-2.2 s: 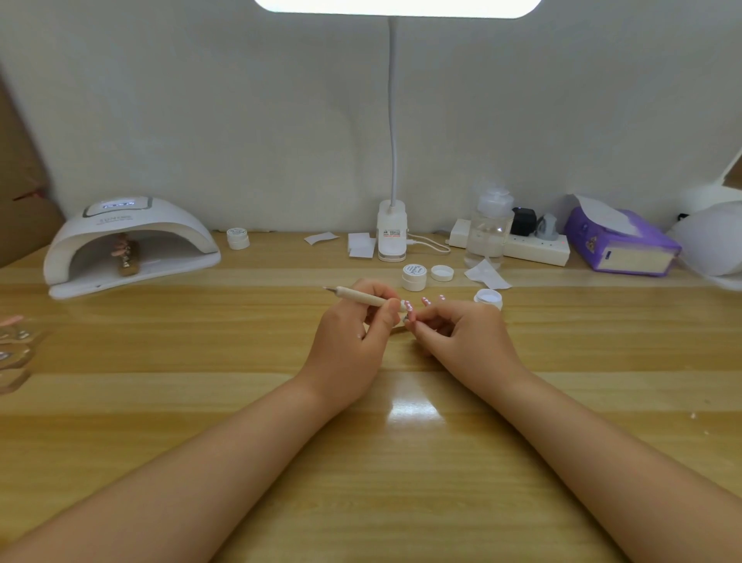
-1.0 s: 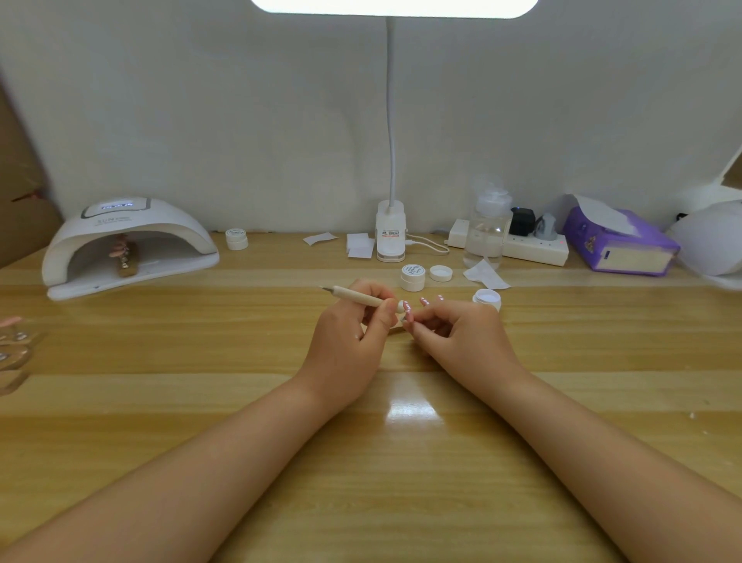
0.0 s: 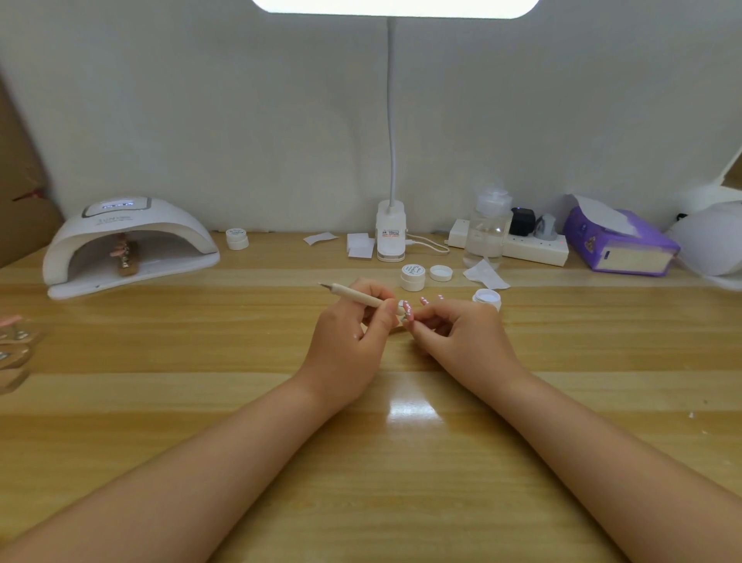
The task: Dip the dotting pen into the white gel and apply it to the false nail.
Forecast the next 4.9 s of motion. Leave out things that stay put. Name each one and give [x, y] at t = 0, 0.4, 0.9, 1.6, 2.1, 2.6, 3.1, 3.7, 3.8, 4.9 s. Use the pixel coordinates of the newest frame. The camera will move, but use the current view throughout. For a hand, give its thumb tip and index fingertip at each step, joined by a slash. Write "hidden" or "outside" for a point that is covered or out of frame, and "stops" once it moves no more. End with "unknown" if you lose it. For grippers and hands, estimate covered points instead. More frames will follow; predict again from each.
cream dotting pen: [361, 297] [359, 298] [360, 298] [359, 298] [359, 298] [358, 299] [359, 299] [352, 296] [337, 290] [342, 292]
pink false nail on metal peg: [408, 313] [408, 312] [407, 312] [408, 312] [408, 311] [408, 312] [408, 312] [409, 313] [410, 312] [422, 305]
left hand: [394, 300]/[397, 307] [393, 299]/[398, 304] [393, 301]/[397, 307] [391, 302]/[398, 307] [393, 300]/[398, 306] [391, 303]/[398, 309] [393, 303]/[398, 309] [386, 295]/[393, 300] [370, 283]/[377, 288] [376, 286]/[383, 292]
right hand: [411, 324]/[405, 322] [410, 324]/[405, 321] [410, 323]/[404, 321] [410, 323]/[405, 320] [410, 323]/[405, 320] [411, 324]/[405, 322] [412, 325]/[405, 322] [410, 323]/[405, 322] [410, 322]/[405, 321] [415, 308]/[415, 311]

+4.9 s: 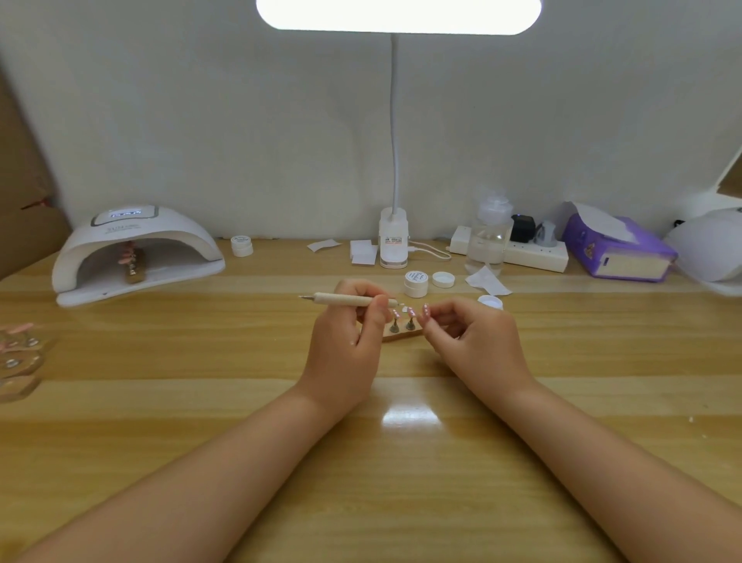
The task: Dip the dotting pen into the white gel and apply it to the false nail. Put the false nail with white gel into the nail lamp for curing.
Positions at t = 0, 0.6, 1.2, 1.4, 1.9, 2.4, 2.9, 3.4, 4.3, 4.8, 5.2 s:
cream dotting pen: [349, 300] [317, 288] [318, 289] [318, 288] [321, 288] [319, 288] [299, 284] [372, 281] [578, 288] [539, 278] [542, 280]
pink false nail on metal peg: [427, 312] [380, 316] [377, 322] [375, 326] [375, 326] [365, 320] [397, 263] [599, 282] hidden hidden hidden
wooden holder with dotted nails: [405, 333] [405, 333] [405, 333] [405, 333] [406, 330] [401, 339] [431, 285] [633, 311] outside outside outside
left hand: [382, 293]/[390, 299] [345, 277]/[351, 279] [347, 279]/[353, 281] [345, 278]/[352, 281] [348, 279]/[355, 282] [347, 280]/[354, 284] [328, 271]/[337, 275] [405, 275]/[416, 280] [612, 284]/[621, 294] [561, 274]/[573, 285] [565, 276]/[580, 283]
right hand: [419, 315]/[419, 318] [381, 317]/[376, 320] [373, 321]/[380, 335] [390, 323]/[417, 347] [434, 319]/[438, 306] [422, 350]/[438, 343] [453, 299]/[477, 304] [653, 330]/[676, 340] outside outside outside

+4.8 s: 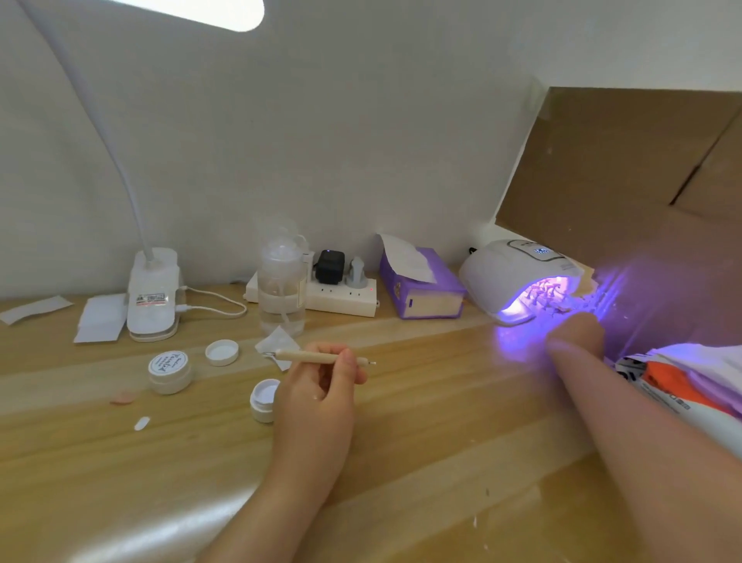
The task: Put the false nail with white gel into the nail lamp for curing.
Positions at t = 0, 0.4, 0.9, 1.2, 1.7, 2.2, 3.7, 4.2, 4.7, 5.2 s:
cream dotting pen: [319, 358] [322, 360] [322, 362] [324, 363] [327, 361] [178, 361] outside outside outside outside
wooden holder with dotted nails: [550, 305] [533, 302] hidden hidden hidden hidden hidden hidden hidden hidden
left hand: [345, 349]/[357, 363] [349, 350]/[363, 362] [350, 352]/[362, 360] [353, 352]/[364, 364] [352, 353]/[361, 366] [227, 338]/[242, 343] outside outside outside outside
right hand: [556, 325]/[572, 328] [524, 303]/[541, 318] [535, 255]/[534, 239] [535, 251]/[529, 248] [513, 281]/[544, 238] [367, 314]/[368, 322] outside outside outside outside

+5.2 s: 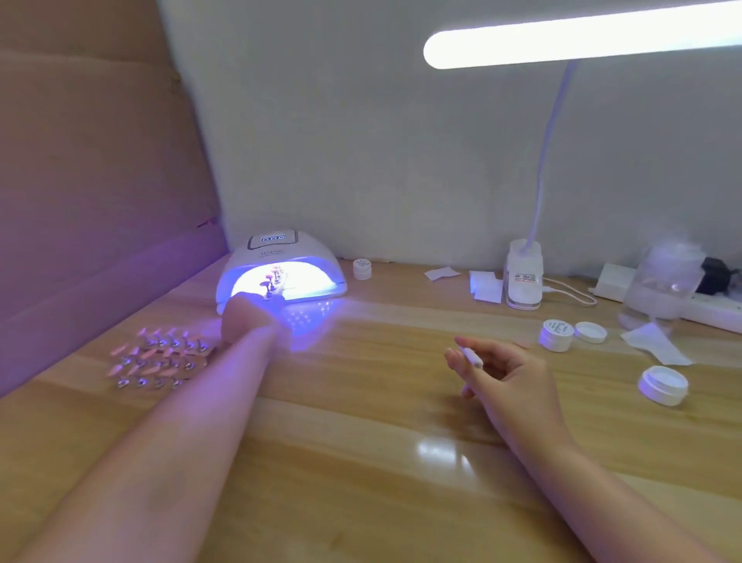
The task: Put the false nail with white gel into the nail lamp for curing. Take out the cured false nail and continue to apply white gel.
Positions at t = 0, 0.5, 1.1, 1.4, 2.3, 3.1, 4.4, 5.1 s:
cream dotting pen: [472, 358] [485, 357] [693, 385] [623, 392] [550, 426] [497, 374] [530, 388] [531, 387]
wooden holder with pink nails: [274, 288] [299, 306] [603, 408] [596, 423] hidden [607, 448] stops
open white gel jar: [663, 385] [663, 385] [663, 385] [663, 385] [663, 385] [660, 386] [582, 421] [583, 420]
pink false nail on metal peg: hidden [330, 274] [621, 385] [618, 388] [609, 398] stops
left hand: [264, 303]/[255, 307] [291, 311]/[281, 316] [519, 381]/[516, 375] [514, 393]/[514, 386] [568, 416]/[568, 408] [517, 374]/[518, 378] [559, 388]/[567, 399] [561, 391]/[569, 400]
right hand: [447, 355]/[452, 338] [463, 351]/[464, 337] [659, 373]/[678, 339] [626, 401]/[618, 350] [596, 463]/[544, 386] [650, 392]/[667, 372] [572, 443]/[597, 415] [577, 442]/[597, 414]

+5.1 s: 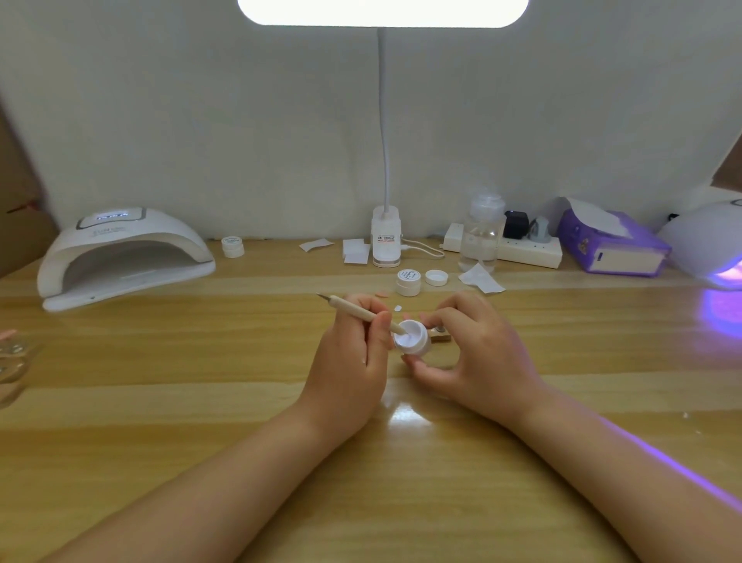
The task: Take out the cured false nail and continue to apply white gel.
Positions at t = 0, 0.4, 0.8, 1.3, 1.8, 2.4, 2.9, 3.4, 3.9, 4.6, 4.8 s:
cream dotting pen: [362, 313] [360, 313] [344, 304] [338, 305] [332, 302] [315, 299] [320, 301] [321, 302] [335, 304] [358, 321] [363, 323]
open white gel jar: [412, 338] [409, 337] [410, 338] [411, 331] [414, 326] [478, 309] stops
pink false nail on metal peg: [442, 323] [442, 323] [442, 323] [442, 323] [442, 323] [442, 323] [442, 323] [441, 323] [438, 325] [421, 327] [418, 325]
left hand: [386, 312]/[391, 318] [385, 312]/[389, 317] [370, 291]/[372, 308] [348, 291]/[362, 305] [340, 296]/[361, 295] [324, 287]/[348, 294] [326, 291]/[347, 294] [335, 296]/[352, 297] [349, 299]/[375, 295] [395, 309]/[402, 306] [399, 313]/[407, 312]
right hand: [410, 358]/[424, 332] [409, 360]/[421, 329] [408, 360]/[420, 329] [406, 352]/[424, 329] [408, 347]/[425, 324] [472, 310]/[484, 309] [472, 303]/[488, 297] [438, 321]/[431, 315] [437, 317]/[433, 317] [424, 334]/[414, 325] [418, 331]/[411, 321]

